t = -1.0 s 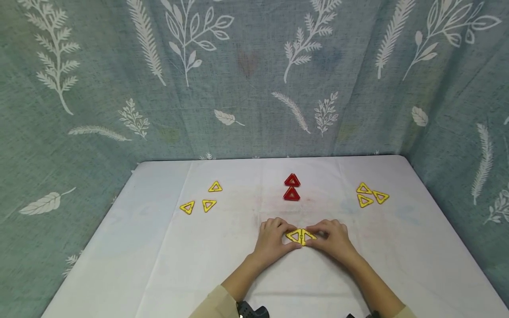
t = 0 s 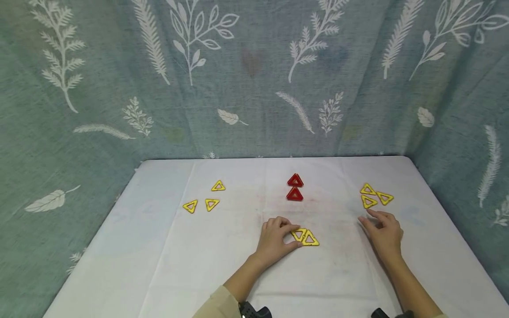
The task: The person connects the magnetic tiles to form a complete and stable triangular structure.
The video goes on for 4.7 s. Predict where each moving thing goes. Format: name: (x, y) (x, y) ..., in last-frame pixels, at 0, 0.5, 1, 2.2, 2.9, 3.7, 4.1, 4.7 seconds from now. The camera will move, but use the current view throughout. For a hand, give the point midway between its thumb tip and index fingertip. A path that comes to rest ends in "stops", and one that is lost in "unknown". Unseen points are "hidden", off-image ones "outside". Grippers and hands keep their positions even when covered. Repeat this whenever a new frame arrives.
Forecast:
yellow and red triangular magnetic tile: (368, 201) (368, 201) (367, 201) (348, 219) (330, 230) (319, 234) stops
right hand: (355, 214) (360, 203) (360, 203) (340, 219) (321, 231) (310, 235) (309, 234) (329, 223)

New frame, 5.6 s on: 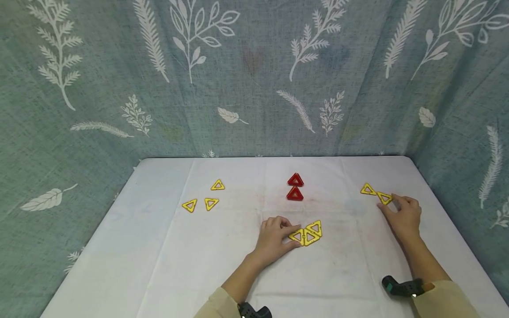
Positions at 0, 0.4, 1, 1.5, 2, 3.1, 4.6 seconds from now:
yellow and red triangular magnetic tile: (297, 237) (297, 237) (296, 237) (296, 236) (296, 235) (297, 235) (302, 246)
yellow and red triangular magnetic tile: (385, 198) (385, 197) (381, 205) (376, 217) (365, 227) (324, 246) (323, 243)
right hand: (377, 200) (379, 199) (377, 208) (370, 217) (359, 227) (316, 243) (303, 240)

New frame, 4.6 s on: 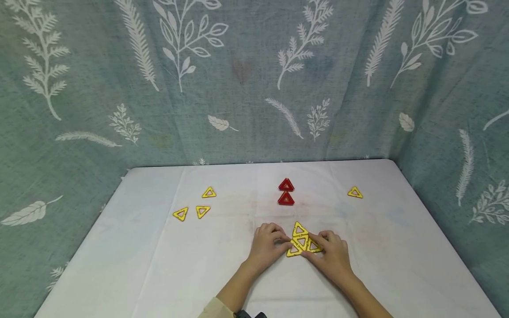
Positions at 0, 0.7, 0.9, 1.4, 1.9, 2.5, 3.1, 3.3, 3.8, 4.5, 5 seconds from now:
yellow and red triangular magnetic tile: (294, 250) (294, 260) (294, 259) (294, 260) (295, 261) (295, 262) (294, 262) (293, 263) (298, 263) (300, 260) (305, 253)
yellow and red triangular magnetic tile: (302, 242) (300, 249) (299, 249) (298, 248) (298, 248) (298, 250) (298, 251) (297, 251) (298, 252) (297, 250) hidden
yellow and red triangular magnetic tile: (300, 231) (294, 238) (293, 237) (290, 237) (290, 238) (292, 240) (295, 244) (294, 244) (297, 243) (293, 242) (293, 243)
yellow and red triangular magnetic tile: (314, 246) (312, 251) (311, 249) (309, 248) (308, 246) (307, 243) (303, 245) (302, 245) (302, 245) (298, 248) (294, 250)
right hand: (295, 243) (294, 249) (299, 251) (301, 249) (299, 248) (295, 243) (289, 244) (288, 245) (292, 247) (288, 254) (297, 253)

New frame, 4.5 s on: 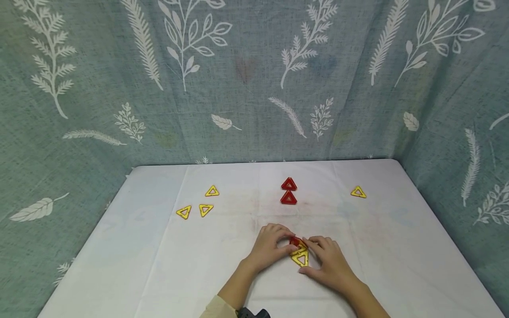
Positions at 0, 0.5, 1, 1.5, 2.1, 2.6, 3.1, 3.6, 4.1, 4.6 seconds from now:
yellow and red triangular magnetic tile: (302, 259) (307, 252) (307, 248) (305, 246) (305, 245) (302, 243) (303, 240) (295, 231) (291, 218) (291, 211)
yellow and red triangular magnetic tile: (300, 247) (297, 249) (295, 247) (296, 247) (297, 246) (296, 243) (297, 241) (290, 233) (287, 219) (289, 212)
left hand: (286, 241) (285, 245) (286, 243) (287, 247) (289, 244) (285, 241) (283, 243) (279, 234) (276, 221) (275, 214)
right hand: (291, 253) (299, 252) (303, 250) (294, 247) (292, 246) (292, 245) (292, 243) (286, 234) (282, 221) (283, 214)

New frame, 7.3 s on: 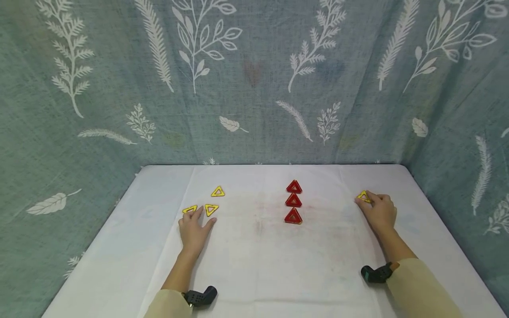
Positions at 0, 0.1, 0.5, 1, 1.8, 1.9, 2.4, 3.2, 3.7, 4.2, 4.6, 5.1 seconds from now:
yellow triangular magnetic tile: (364, 197) (364, 197) (363, 199) (360, 204) (351, 219) (349, 221) (335, 230) (314, 244) (302, 249) stops
yellow triangular magnetic tile: (211, 209) (211, 209) (212, 209) (218, 214) (229, 226) (232, 228) (252, 234) (279, 245) (290, 248) stops
left hand: (199, 213) (200, 212) (202, 207) (208, 212) (220, 224) (223, 225) (244, 232) (271, 242) (282, 246) (283, 245) (268, 241) (241, 236)
right hand: (354, 195) (352, 194) (352, 196) (347, 202) (336, 217) (335, 219) (321, 229) (299, 244) (288, 248) stops

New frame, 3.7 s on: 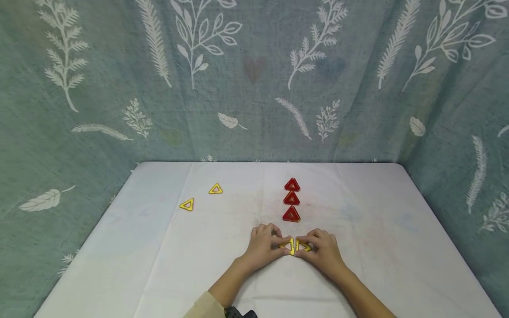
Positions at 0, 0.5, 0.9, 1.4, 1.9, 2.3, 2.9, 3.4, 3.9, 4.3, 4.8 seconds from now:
yellow triangular magnetic tile: (188, 205) (188, 205) (188, 205) (188, 205) (188, 205) (188, 205) (188, 205) (192, 207) (197, 212) (202, 216) (207, 219)
left hand: (280, 243) (281, 243) (266, 239) (240, 233) (213, 229) (191, 224) (172, 209) (180, 209) (182, 215) (186, 217) (192, 220)

